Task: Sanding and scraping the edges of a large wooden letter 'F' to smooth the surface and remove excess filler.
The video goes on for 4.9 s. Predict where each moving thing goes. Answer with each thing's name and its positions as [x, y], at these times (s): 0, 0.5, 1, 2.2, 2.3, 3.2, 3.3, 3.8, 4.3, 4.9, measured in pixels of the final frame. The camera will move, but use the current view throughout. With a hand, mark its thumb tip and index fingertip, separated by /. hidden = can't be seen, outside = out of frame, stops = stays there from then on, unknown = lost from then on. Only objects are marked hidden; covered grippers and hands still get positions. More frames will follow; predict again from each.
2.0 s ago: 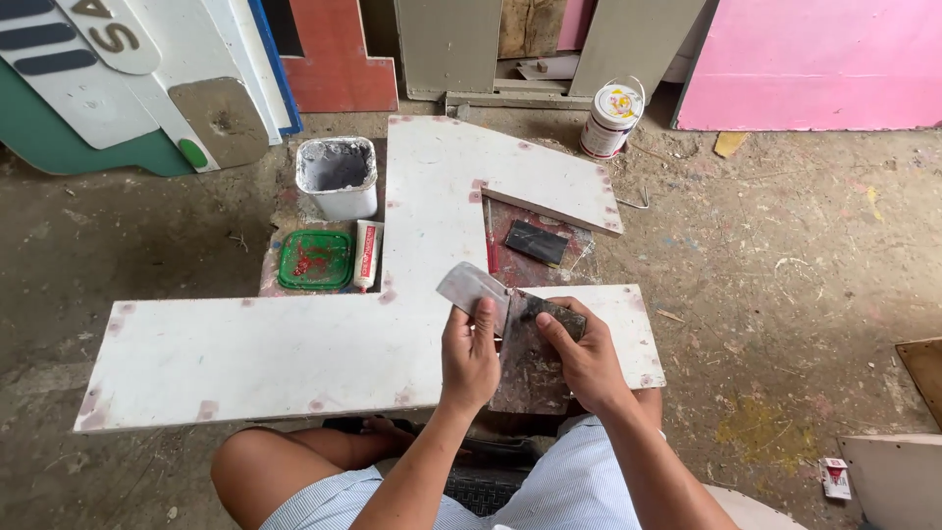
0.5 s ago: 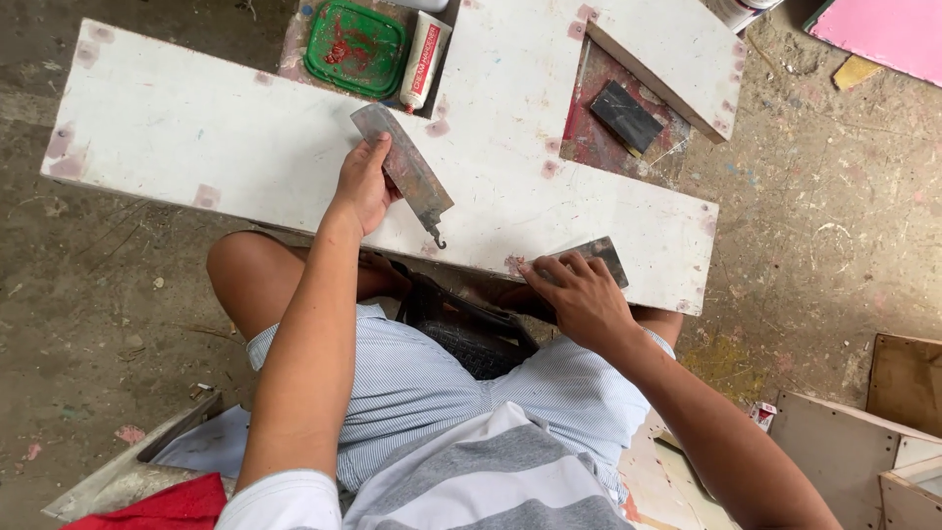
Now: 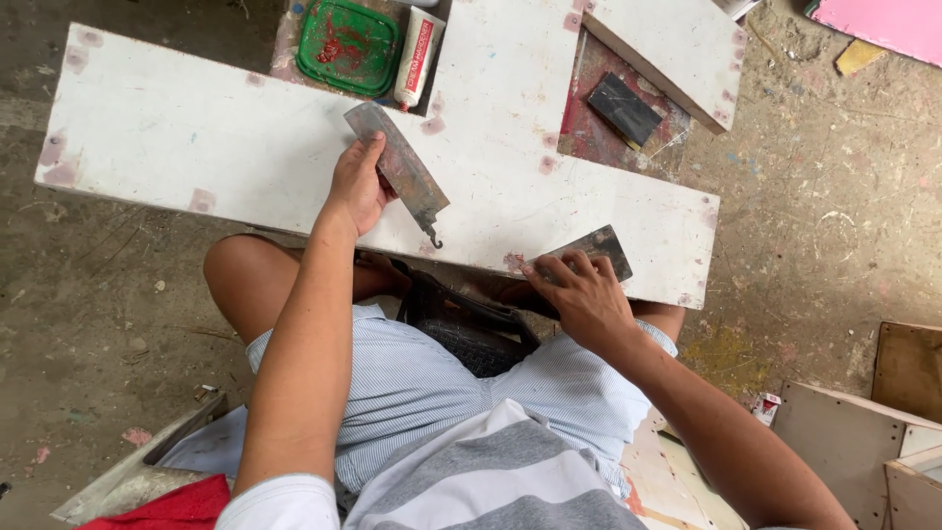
long narrow metal scraper blade with hooked end: [397, 165] [396, 164] [396, 164] [395, 167] [393, 168] [392, 163] [391, 162] [511, 194] [684, 217] [693, 215]
wide dark rectangular metal scraper: [589, 262] [591, 264] [601, 268] [603, 255] [600, 247] [698, 258] [687, 257] [695, 240] [753, 248] [747, 250]
left hand: [382, 131]/[388, 139] [381, 129]/[388, 138] [381, 130]/[388, 140] [380, 130]/[387, 140] [381, 133]/[387, 142] [377, 136]/[377, 144] [376, 135]/[378, 144] [514, 154]/[509, 157] [695, 185]/[676, 207] [710, 191]/[674, 184]
right hand: [564, 295]/[529, 277] [566, 298]/[534, 281] [581, 302]/[546, 281] [589, 293]/[555, 276] [584, 281]/[544, 267] [720, 264]/[756, 223] [717, 266]/[752, 224] [717, 250]/[736, 240] [737, 275]/[775, 225] [715, 276]/[742, 223]

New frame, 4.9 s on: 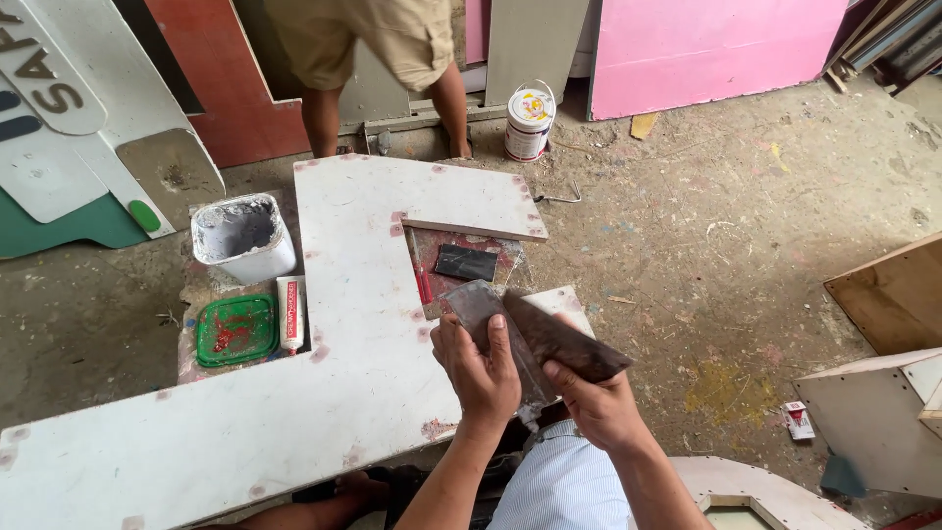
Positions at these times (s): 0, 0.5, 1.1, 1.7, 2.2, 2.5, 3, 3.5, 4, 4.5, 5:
long narrow metal scraper blade with hooked end: [502, 340] [496, 335] [483, 342] [478, 342] [490, 339] [505, 334] [516, 330] [498, 325] [530, 333] [584, 310] [687, 356]
wide dark rectangular metal scraper: [565, 339] [561, 347] [550, 358] [543, 364] [540, 378] [542, 387] [539, 402] [538, 394] [550, 414] [623, 379] [779, 410]
left hand: [494, 323]/[482, 323] [495, 319]/[485, 321] [478, 323]/[470, 328] [479, 324]/[466, 342] [502, 323]/[480, 336] [518, 322]/[493, 338] [534, 320]/[503, 333] [511, 306]/[494, 327] [548, 318]/[515, 335] [584, 271]/[578, 287] [706, 316]/[701, 349]
right hand: [552, 372]/[554, 320] [549, 376]/[549, 325] [532, 379]/[527, 336] [520, 381]/[521, 385] [523, 392]/[533, 397] [530, 398]/[543, 404] [529, 407]/[549, 419] [532, 387]/[540, 394] [544, 409]/[556, 412] [644, 395]/[609, 353] [793, 384]/[770, 350]

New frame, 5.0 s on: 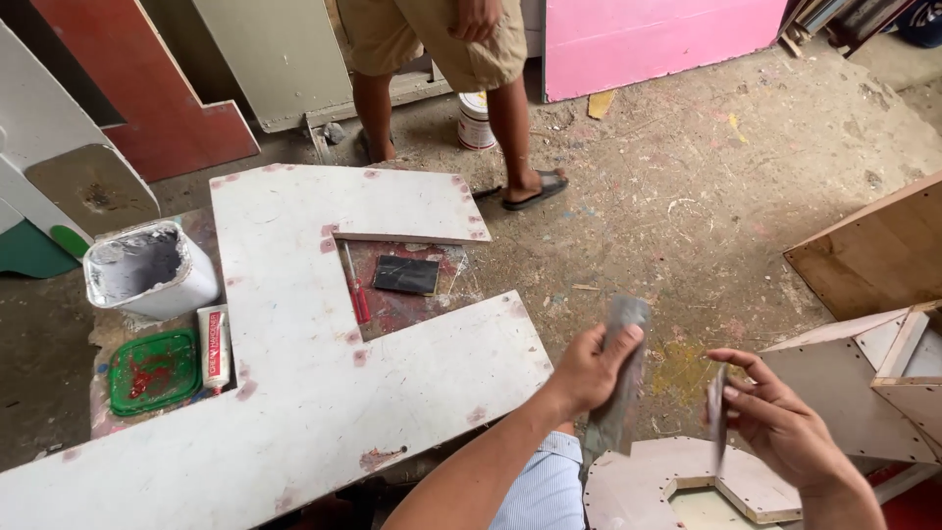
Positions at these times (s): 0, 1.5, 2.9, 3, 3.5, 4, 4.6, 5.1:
long narrow metal scraper blade with hooked end: [621, 371] [713, 432] [682, 386] [681, 392] [641, 398] [611, 399] [618, 334] [646, 385]
wide dark rectangular metal scraper: [718, 418] [732, 388] [741, 395] [742, 388] [773, 363] [695, 372] [729, 388] [773, 352]
left hand: [637, 329]/[637, 361] [718, 368]/[716, 397] [682, 384]/[691, 351] [704, 385]/[711, 366] [679, 377]/[682, 391] [649, 369]/[651, 385] [600, 299]/[608, 307] [652, 344]/[650, 367]
right hand: [731, 390]/[709, 355] [752, 357]/[711, 315] [745, 372]/[755, 366] [746, 367]/[751, 358] [784, 350]/[784, 344] [689, 345]/[695, 342] [744, 370]/[737, 369] [802, 354]/[799, 343]

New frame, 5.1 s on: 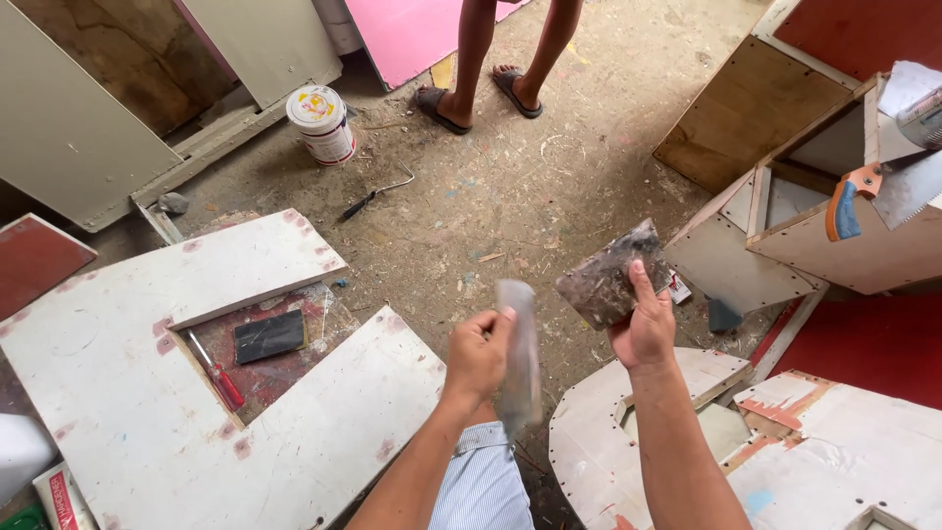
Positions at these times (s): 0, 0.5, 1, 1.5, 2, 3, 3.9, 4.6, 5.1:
long narrow metal scraper blade with hooked end: [517, 355] [510, 313] [554, 342] [526, 338] [485, 296] [533, 402] [432, 344] [369, 379] [504, 414]
wide dark rectangular metal scraper: [614, 275] [564, 388] [600, 385] [613, 397] [633, 405] [604, 349] [553, 406] [610, 348] [558, 323]
left hand: [509, 313]/[514, 336] [488, 285]/[499, 303] [565, 314]/[547, 341] [536, 313]/[522, 348] [471, 290]/[478, 300] [544, 375]/[542, 374] [409, 346]/[408, 346] [332, 353]/[366, 373] [489, 391]/[492, 410]
right hand: [636, 268]/[631, 258] [564, 347]/[556, 387] [576, 319]/[561, 317] [584, 329]/[580, 349] [601, 337]/[599, 326] [585, 345]/[584, 353] [512, 354]/[512, 366] [598, 294]/[601, 340] [559, 316]/[552, 300]

